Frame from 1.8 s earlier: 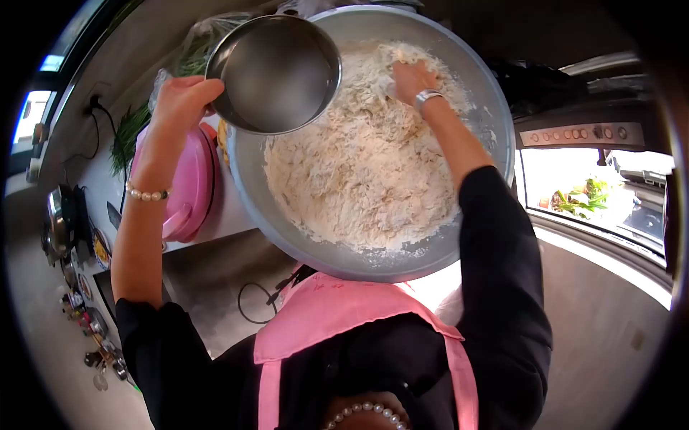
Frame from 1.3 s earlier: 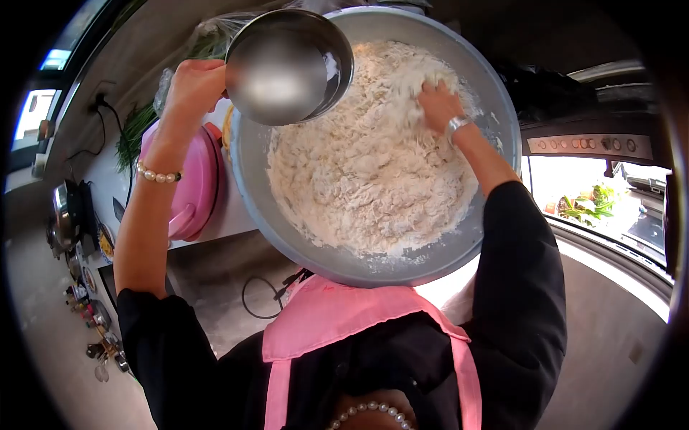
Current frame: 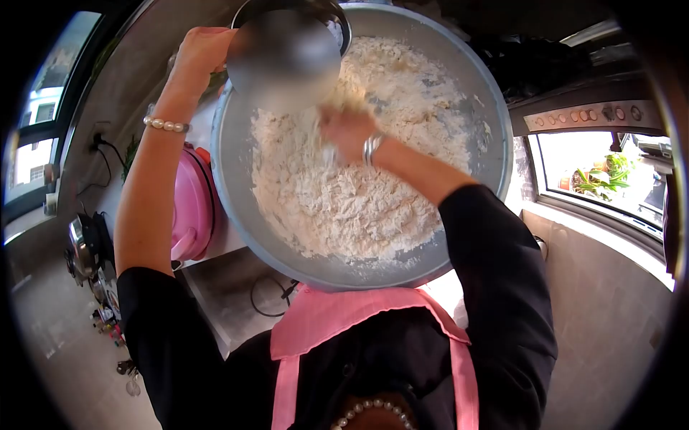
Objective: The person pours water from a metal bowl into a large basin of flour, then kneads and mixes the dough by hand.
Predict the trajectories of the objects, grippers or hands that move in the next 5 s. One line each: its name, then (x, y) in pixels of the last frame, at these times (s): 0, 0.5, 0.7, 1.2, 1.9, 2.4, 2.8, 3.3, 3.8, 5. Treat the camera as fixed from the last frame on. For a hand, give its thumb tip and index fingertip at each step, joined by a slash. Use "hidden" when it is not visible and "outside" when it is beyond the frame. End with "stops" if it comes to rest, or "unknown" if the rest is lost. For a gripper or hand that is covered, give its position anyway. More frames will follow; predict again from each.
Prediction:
steel bowl with handle: (291, 48) (235, 72) (222, 82) (206, 94) (200, 104) (190, 116) (172, 169) (192, 205) (226, 287) (238, 298)
shaggy flour dough: (361, 150) (353, 154) (349, 154) (345, 152) (344, 153) (344, 156) (343, 160) (341, 162) (351, 172) (345, 171)
left hand: (241, 36)/(239, 49) (185, 84)/(191, 94) (172, 93)/(178, 102) (157, 100)/(159, 110) (162, 90)/(161, 101) (147, 114)/(153, 124) (126, 183)/(135, 196) (144, 233)/(152, 235) (191, 321)/(201, 323) (213, 329)/(217, 338)
right hand: (337, 153)/(323, 123) (342, 148)/(328, 126) (364, 111)/(354, 92) (307, 212)/(295, 204) (277, 186)/(264, 171) (304, 171)/(291, 157) (303, 114)/(294, 84) (363, 243)/(351, 247) (328, 220)/(312, 222) (291, 218)/(276, 205)

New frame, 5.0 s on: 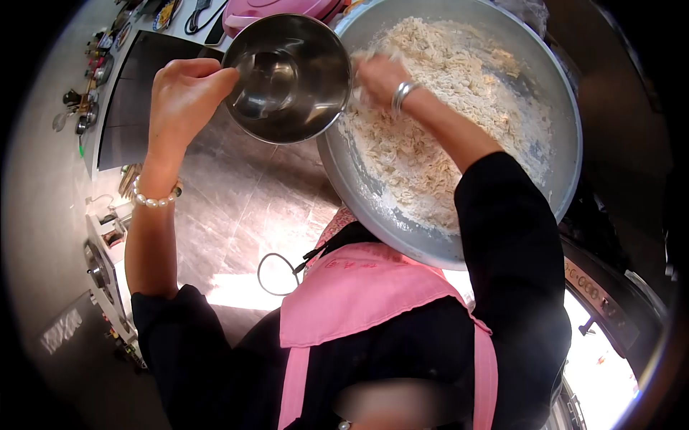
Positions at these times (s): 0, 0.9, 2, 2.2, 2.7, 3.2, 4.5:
steel bowl with handle: (286, 78) (319, 99) (421, 192) (431, 209) (443, 209) (390, 178) (367, 39)
shaggy flour dough: (439, 120) (455, 127) (481, 139) (487, 150) (485, 133) (472, 136) (460, 132)
left hand: (228, 73)/(214, 89) (252, 89)/(231, 107) (370, 176)/(343, 178) (391, 184)/(368, 181) (398, 198)/(372, 202) (312, 174)/(292, 194) (302, 7)/(292, 22)
right hand: (364, 99)/(366, 79) (450, 206)/(420, 188) (396, 121)/(393, 100) (448, 192)/(432, 183) (421, 174)/(405, 163) (427, 127)/(400, 107) (421, 176)/(435, 135)

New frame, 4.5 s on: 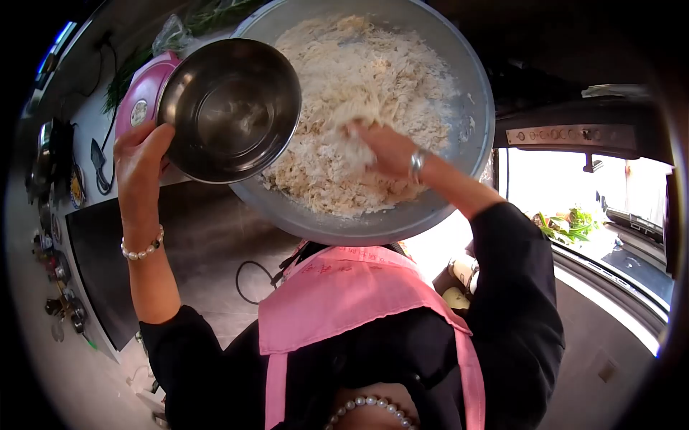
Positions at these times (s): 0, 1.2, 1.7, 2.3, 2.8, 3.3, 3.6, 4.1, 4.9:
steel bowl with handle: (229, 111) (200, 115) (212, 102) (236, 116) (247, 125) (235, 124) (221, 131) (208, 111) (206, 100)
shaggy flour dough: (361, 113) (346, 114) (348, 106) (354, 109) (359, 113) (357, 107) (347, 118) (345, 114) (344, 110)
left hand: (166, 127)/(169, 143) (140, 143)/(142, 165) (153, 126)/(159, 138) (190, 132)/(181, 145) (211, 137)/(200, 151) (183, 144)/(183, 161) (174, 155)/(174, 171) (158, 126)/(155, 143) (159, 115)/(153, 134)
right hand: (359, 172)/(345, 132) (339, 90)/(341, 70) (363, 174)/(345, 166) (371, 169)/(352, 167) (325, 89)/(309, 73) (315, 128)/(294, 112) (286, 116)/(277, 93) (329, 116)/(321, 99) (300, 154)/(300, 140)

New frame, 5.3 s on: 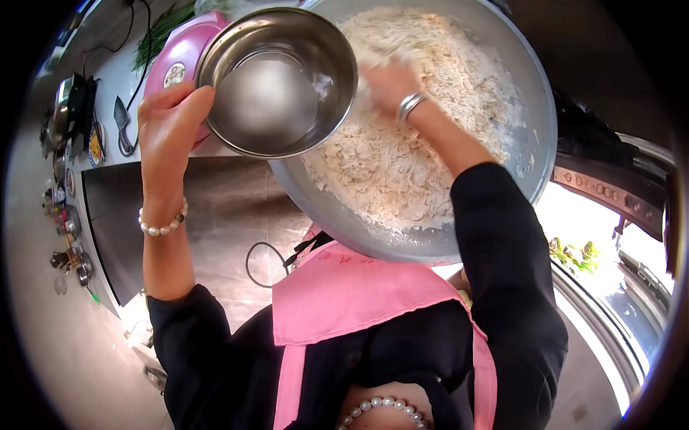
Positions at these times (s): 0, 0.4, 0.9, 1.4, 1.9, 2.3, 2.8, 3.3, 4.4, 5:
steel bowl with handle: (276, 83) (279, 85) (298, 98) (312, 127) (305, 109) (306, 89) (308, 70) (321, 65) (366, 31) (400, 34)
shaggy flour dough: (415, 118) (413, 121) (417, 123) (419, 121) (419, 116) (421, 121) (421, 121) (428, 124) (412, 116) (420, 119)
left hand: (204, 94)/(191, 119) (213, 93)/(201, 115) (233, 101)/(224, 111) (260, 124)/(245, 130) (237, 114)/(226, 123) (243, 93)/(238, 100) (235, 65)/(217, 88) (244, 58)/(224, 78) (301, 13)/(274, 28) (359, 9)/(339, 9)
right hand: (357, 98)/(366, 79) (392, 102)/(389, 89) (388, 106)/(381, 77) (391, 97)/(378, 63) (376, 143)/(370, 140) (396, 83)/(403, 53) (414, 111)/(415, 84) (429, 101)/(439, 73) (435, 69)/(442, 54) (435, 122)/(427, 92)

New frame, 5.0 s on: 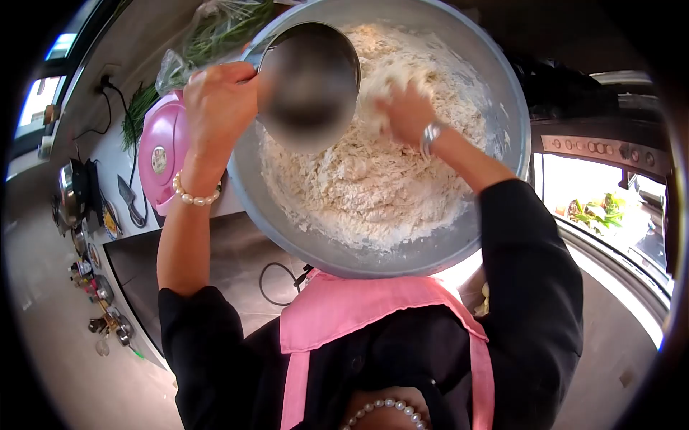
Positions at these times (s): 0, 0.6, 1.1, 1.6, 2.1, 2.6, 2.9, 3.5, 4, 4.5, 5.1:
steel bowl with handle: (306, 82) (298, 67) (226, 122) (199, 159) (198, 171) (208, 180) (212, 179) (234, 177) (190, 211) (183, 213) (177, 216)
shaggy flour dough: (377, 140) (377, 137) (373, 141) (362, 139) (363, 138) (374, 139) (375, 139) (382, 143) (363, 136) (342, 141) (360, 140)
left hand: (258, 78)/(245, 83) (237, 70)/(232, 88) (168, 147)/(173, 132) (156, 182)/(167, 183) (164, 185)/(173, 184) (169, 201)/(171, 221) (173, 196)/(173, 219) (183, 196)/(189, 207) (171, 241)/(170, 262) (168, 241)/(169, 259) (163, 240)/(163, 258)
right hand: (392, 137)/(376, 110) (345, 129)/(340, 97) (327, 146)/(321, 107) (383, 111)/(391, 65) (402, 216)/(375, 189) (448, 125)/(446, 94) (423, 206)/(401, 192) (395, 219)/(370, 199) (330, 60)/(321, 50) (343, 180)/(321, 172) (307, 127)/(295, 87)

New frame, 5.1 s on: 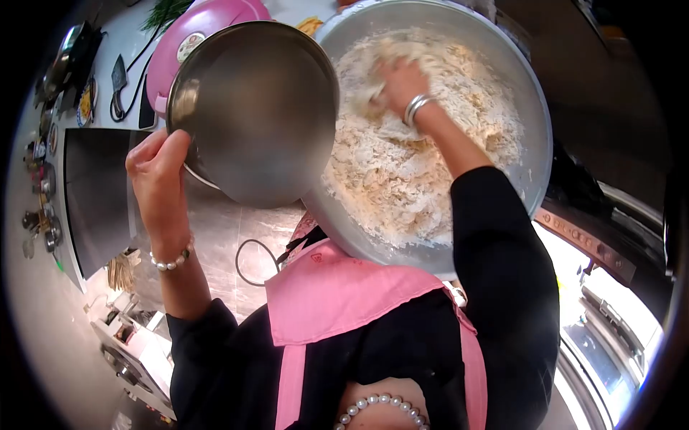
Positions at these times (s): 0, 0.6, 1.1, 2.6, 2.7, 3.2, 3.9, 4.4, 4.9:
steel bowl with handle: (252, 111) (275, 83) (231, 94) (261, 117) stops
left hand: (180, 137)/(168, 162) (193, 97)/(182, 123) (188, 123)/(176, 154) (220, 142)/(220, 144) (219, 164)/(222, 155) (314, 160)/(310, 143) (311, 162)/(310, 155) stops
right hand: (373, 99)/(383, 58) (397, 111)/(409, 74) (445, 100)/(431, 76) (485, 140)/(482, 108) (497, 122)/(498, 100) (414, 201)/(387, 190) (374, 140)/(371, 124) (408, 120)/(395, 98) (407, 169)/(393, 147)

